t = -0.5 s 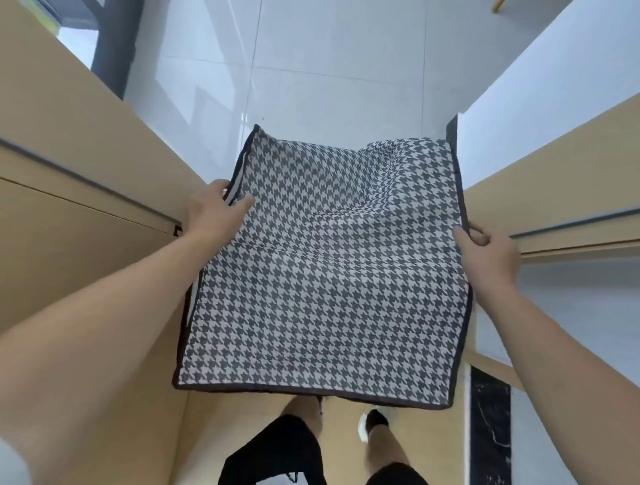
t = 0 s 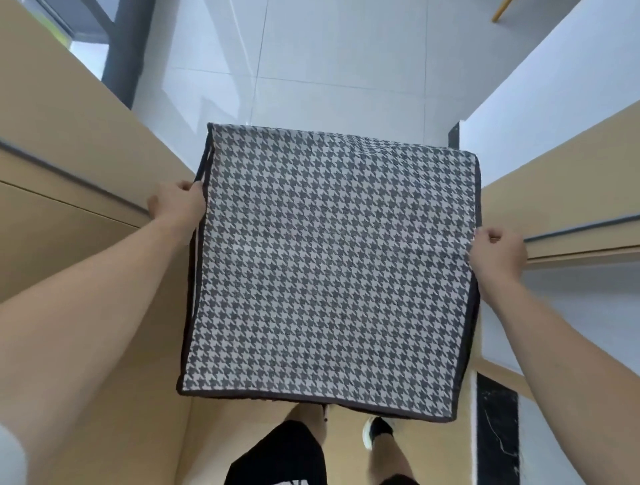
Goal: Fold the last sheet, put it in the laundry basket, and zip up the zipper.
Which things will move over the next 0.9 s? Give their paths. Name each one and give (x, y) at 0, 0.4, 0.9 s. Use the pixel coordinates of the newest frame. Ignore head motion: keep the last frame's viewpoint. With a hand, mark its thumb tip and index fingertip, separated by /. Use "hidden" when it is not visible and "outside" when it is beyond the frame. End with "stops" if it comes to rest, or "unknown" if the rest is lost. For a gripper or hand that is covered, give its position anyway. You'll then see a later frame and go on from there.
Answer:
houndstooth fabric laundry basket: (333, 270) (340, 267) (354, 259)
left hand: (200, 177)/(202, 192) (221, 294)/(208, 302) (211, 308)/(204, 325)
right hand: (481, 228)/(476, 239) (452, 330)/(453, 340) (492, 318)/(492, 341)

